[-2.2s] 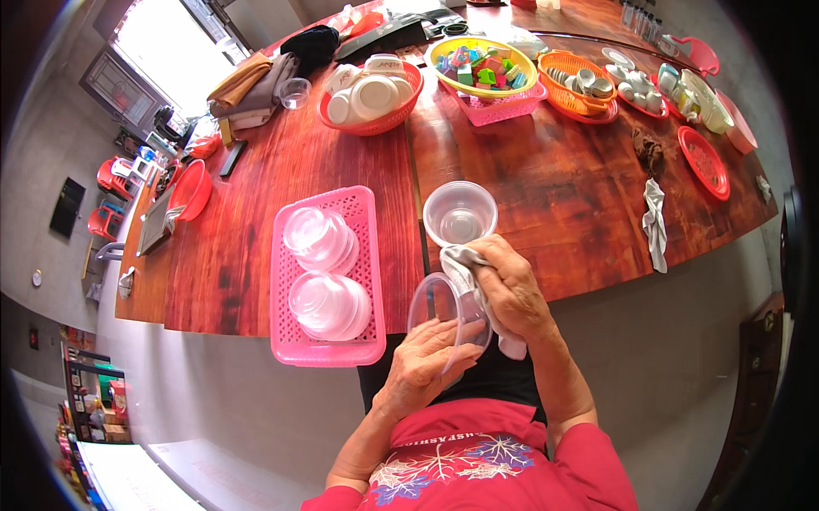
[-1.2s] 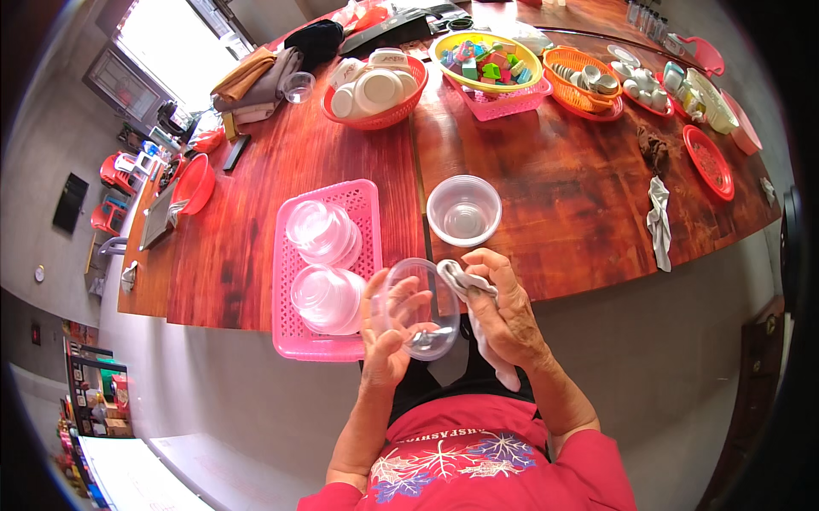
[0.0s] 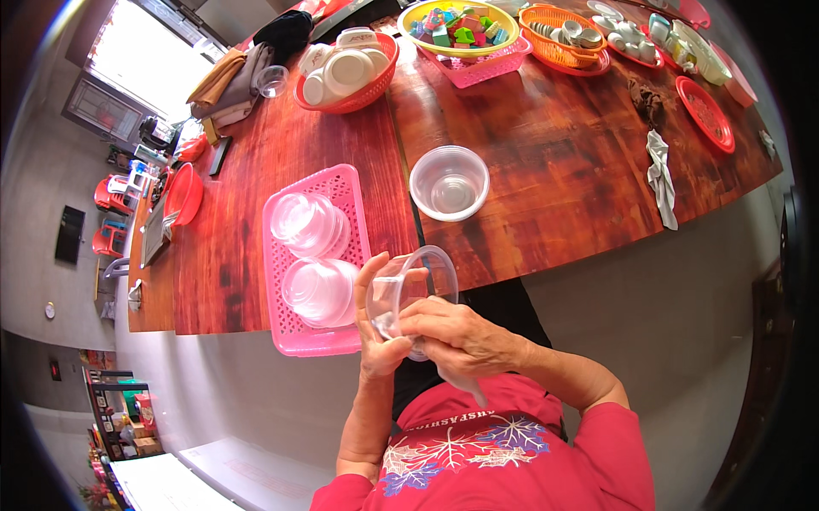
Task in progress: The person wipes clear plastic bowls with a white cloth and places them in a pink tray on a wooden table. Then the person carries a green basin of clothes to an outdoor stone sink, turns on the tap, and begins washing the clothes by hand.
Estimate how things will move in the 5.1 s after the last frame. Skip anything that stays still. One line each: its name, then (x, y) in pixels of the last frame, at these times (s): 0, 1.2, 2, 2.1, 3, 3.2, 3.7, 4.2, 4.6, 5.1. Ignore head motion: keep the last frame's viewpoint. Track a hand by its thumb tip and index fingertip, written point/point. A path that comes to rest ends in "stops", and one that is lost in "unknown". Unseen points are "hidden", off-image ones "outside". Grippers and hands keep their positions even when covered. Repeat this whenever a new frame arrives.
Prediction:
white cloth: (448, 364) (433, 242) (398, 283) (399, 281) (393, 318) (397, 277) (423, 326) (453, 296) (448, 323) (483, 279)
clear plastic bowl: (412, 298) (410, 299) (418, 302) (417, 303) (414, 301) (411, 303) (398, 289) (447, 331) (451, 337) (420, 350)
left hand: (412, 340)/(383, 254) (344, 283)/(398, 262) (362, 288)/(408, 267) (360, 289)/(405, 266) (354, 289)/(410, 267) (349, 297)/(397, 269) (390, 293)/(374, 256) (468, 361)/(409, 283) (478, 364)/(409, 285) (398, 399)/(387, 292)
right hand: (423, 349)/(399, 333) (440, 280)/(435, 237) (417, 316)/(396, 293) (420, 318)/(400, 291) (406, 352)/(387, 336) (411, 312)/(393, 295) (442, 348)/(429, 328) (437, 272)/(432, 258) (443, 306)/(433, 286) (468, 274)/(436, 268)

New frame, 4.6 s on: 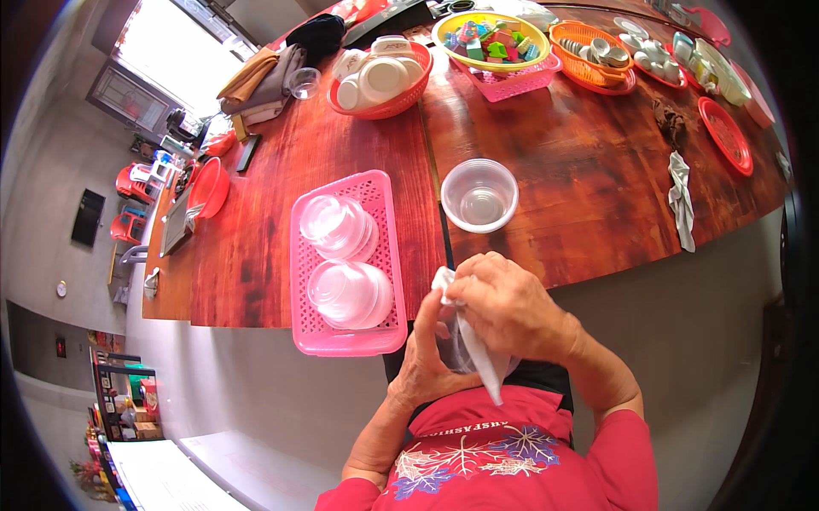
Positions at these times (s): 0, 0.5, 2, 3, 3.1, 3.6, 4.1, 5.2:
white cloth: (468, 330) (504, 289) (492, 347) (507, 335) (506, 332) (504, 327) (457, 242) (514, 273)
clear plastic bowl: (471, 342) (440, 353) (335, 229) (330, 224) stops
clear plastic bowl: (479, 195) (479, 195) (479, 195) (450, 182) (449, 183) (467, 177) (482, 227) (468, 286)
left hand: (493, 372)/(432, 290) (416, 400)/(411, 296) (367, 222)/(320, 180) (459, 213)/(455, 206) (462, 215)/(456, 206) (479, 212)/(479, 198) (458, 275)/(459, 248) (424, 323)/(432, 308)
right hand: (464, 313)/(456, 293) (490, 282)/(459, 276) (488, 326)/(473, 318) (503, 313)/(490, 305) (503, 310)/(490, 302) (502, 305)/(492, 297) (463, 283)/(463, 261) (497, 245)/(483, 223)

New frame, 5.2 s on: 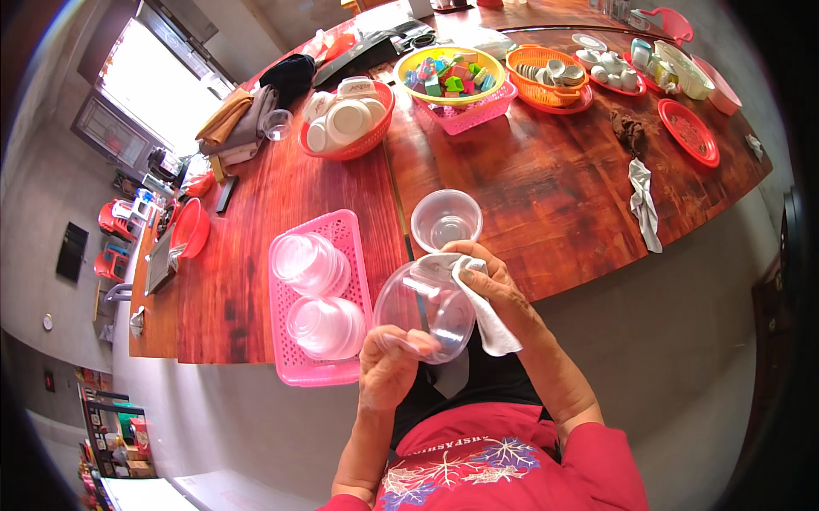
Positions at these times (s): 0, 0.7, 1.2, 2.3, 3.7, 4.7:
white cloth: (479, 296) (435, 354) (421, 310) (402, 349) (416, 365) (431, 375)
clear plastic bowl: (425, 310) (402, 311) (424, 332) (414, 331) (418, 332) (405, 332)
left hand: (398, 351)/(403, 336) (369, 318)/(386, 291) (368, 324)/(412, 297) (354, 321)/(409, 297) (375, 327)/(400, 290) (368, 340)/(384, 297)
right hand: (460, 272)/(447, 253) (432, 360)/(430, 331) (427, 321)/(423, 272) (409, 359)/(386, 333) (440, 379)/(425, 366) (446, 394)/(427, 375)

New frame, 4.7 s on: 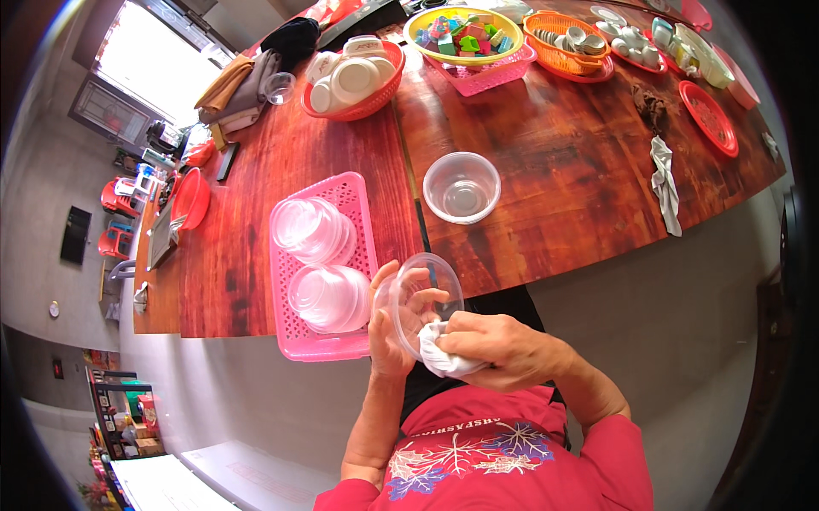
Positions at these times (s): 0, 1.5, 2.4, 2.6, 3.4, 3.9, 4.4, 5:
white cloth: (444, 351) (475, 327) (529, 265) (528, 216) (434, 294) (467, 247) (473, 256) (462, 304)
clear plastic bowl: (418, 305) (330, 294) (324, 302) stops
nested clear plastic bowls: (461, 188) (461, 188) (459, 189) (473, 212) (457, 277) (436, 302) (450, 320) (423, 261)
left hand: (378, 312)/(395, 263) (349, 295)/(294, 261) (480, 221)/(478, 208) (476, 238)/(479, 236) (441, 314)/(444, 296) (391, 294)/(414, 308) (419, 303)/(435, 322) (392, 276)/(425, 253)
right hand: (459, 372)/(440, 352) (486, 338)/(470, 318) (533, 278)/(539, 243) (526, 251)/(535, 213) (437, 335)/(436, 316) (484, 267)/(479, 254) (496, 277)/(490, 263) (459, 327)/(459, 314)

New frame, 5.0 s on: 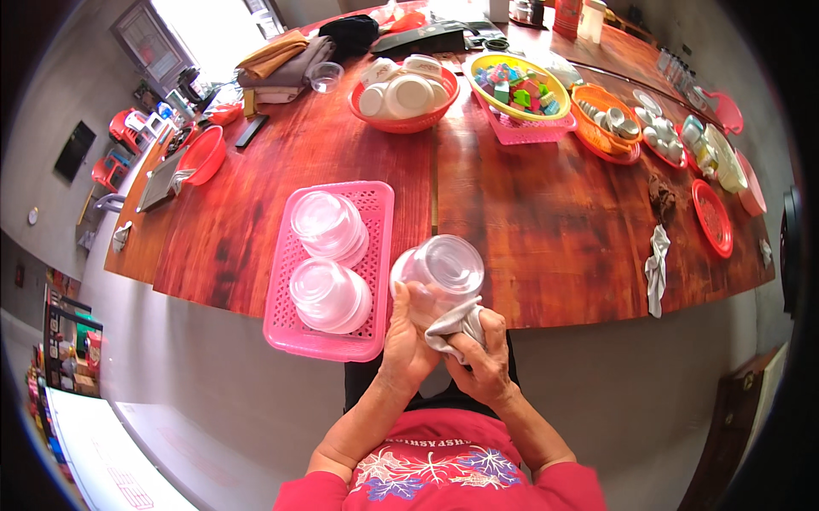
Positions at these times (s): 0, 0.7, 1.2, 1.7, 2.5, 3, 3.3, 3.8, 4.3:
white cloth: (454, 328) (501, 290) (527, 299) (533, 321) (458, 321) (440, 320) (445, 336) (437, 301) (483, 278)
nested clear plastic bowls: (438, 277) (462, 291) (463, 284) (487, 282) (447, 321) (441, 313) (440, 314) (442, 343) (446, 319)
left hand: (393, 287)/(429, 274) (455, 316)/(475, 314) (433, 317)/(459, 297) (430, 312)/(432, 281) (428, 311)/(441, 285) (408, 305)/(432, 285) (411, 305)/(423, 279) (456, 357)/(436, 297) (424, 333)/(426, 286)
right hand: (445, 350)/(451, 337) (501, 311)/(501, 281) (518, 298)/(514, 278) (524, 303)/(531, 279) (458, 339)/(453, 306) (440, 320)/(436, 295) (449, 360)/(451, 349) (453, 332)/(455, 307) (478, 288)/(482, 268)

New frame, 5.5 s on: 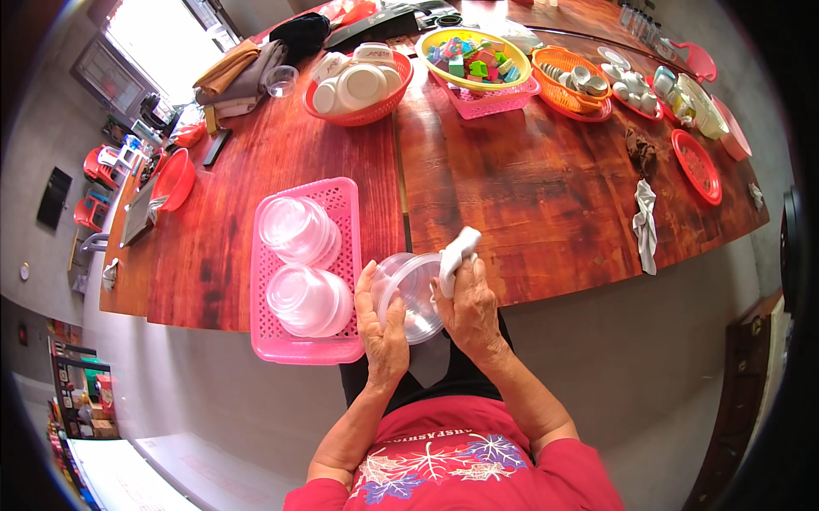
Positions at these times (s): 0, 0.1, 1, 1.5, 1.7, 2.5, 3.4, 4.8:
white cloth: (456, 258) (460, 272) (411, 291) (418, 331) (454, 263) (482, 233) (478, 252) (475, 236)
clear plastic bowl: (293, 229) (293, 229) (293, 229) (293, 229) (293, 229) (293, 229) (293, 229) (276, 199)
clear plastic bowl: (303, 299) (303, 299) (303, 299) (303, 299) (303, 299) (303, 299) (303, 299) (295, 258)
nested clear plastic bowls: (409, 298) (407, 295) (418, 285) (421, 292) (424, 298) (403, 288) (341, 270) (316, 223)
pink perforated tray: (307, 272) (307, 272) (307, 272) (307, 272) (307, 272) (307, 272) (307, 272) (293, 245)
left hand: (399, 296)/(370, 265) (386, 293)/(361, 268) (373, 292)/(384, 265) (366, 295)/(380, 262) (380, 293)/(395, 273) (356, 291)/(400, 273) (321, 315)/(266, 297) (303, 304)/(308, 299)
right hand: (436, 284)/(456, 252) (436, 305)/(451, 277) (425, 296)/(426, 262) (441, 349)/(432, 332) (460, 288)/(451, 260) (454, 310)/(459, 224) (373, 292)/(335, 230) (473, 276)/(468, 246)

